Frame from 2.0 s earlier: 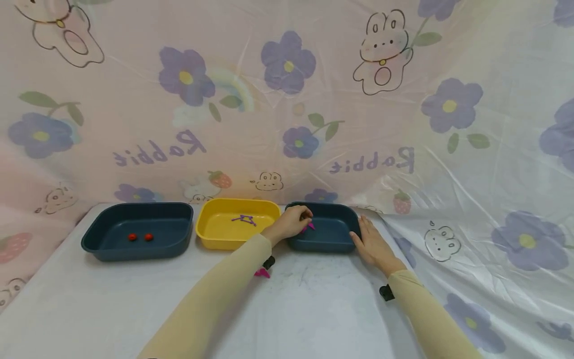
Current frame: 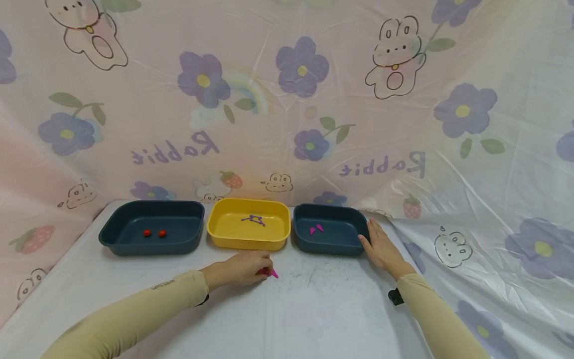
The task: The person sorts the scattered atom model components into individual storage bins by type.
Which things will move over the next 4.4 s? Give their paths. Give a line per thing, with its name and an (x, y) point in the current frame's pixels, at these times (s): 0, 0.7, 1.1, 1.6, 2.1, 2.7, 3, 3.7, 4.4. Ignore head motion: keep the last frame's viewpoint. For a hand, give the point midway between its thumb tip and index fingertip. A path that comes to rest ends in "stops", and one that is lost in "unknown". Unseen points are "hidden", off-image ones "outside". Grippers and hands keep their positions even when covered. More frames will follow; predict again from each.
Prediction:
small magenta cone-shaped piece: (265, 271) (266, 269) (268, 263) (279, 250) (300, 239) (322, 227) (329, 222) (332, 222) (316, 237)
left hand: (270, 281) (272, 278) (275, 271) (286, 256) (300, 240) (320, 229) (328, 225) (332, 221) (327, 222)

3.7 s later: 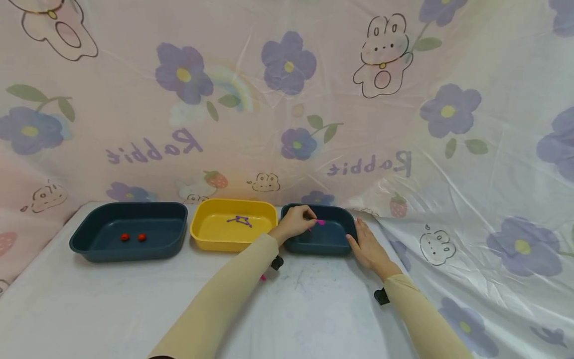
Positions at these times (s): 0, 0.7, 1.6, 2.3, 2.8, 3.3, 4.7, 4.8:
small magenta cone-shaped piece: (320, 222) (304, 238) stops
small magenta cone-shaped piece: (263, 277) (263, 277) (263, 277) (260, 275) (262, 276) (263, 267) (296, 216) (296, 215)
left hand: (320, 222) (315, 223) (286, 250) (269, 283) (267, 286) (270, 278) (294, 216) (294, 215)

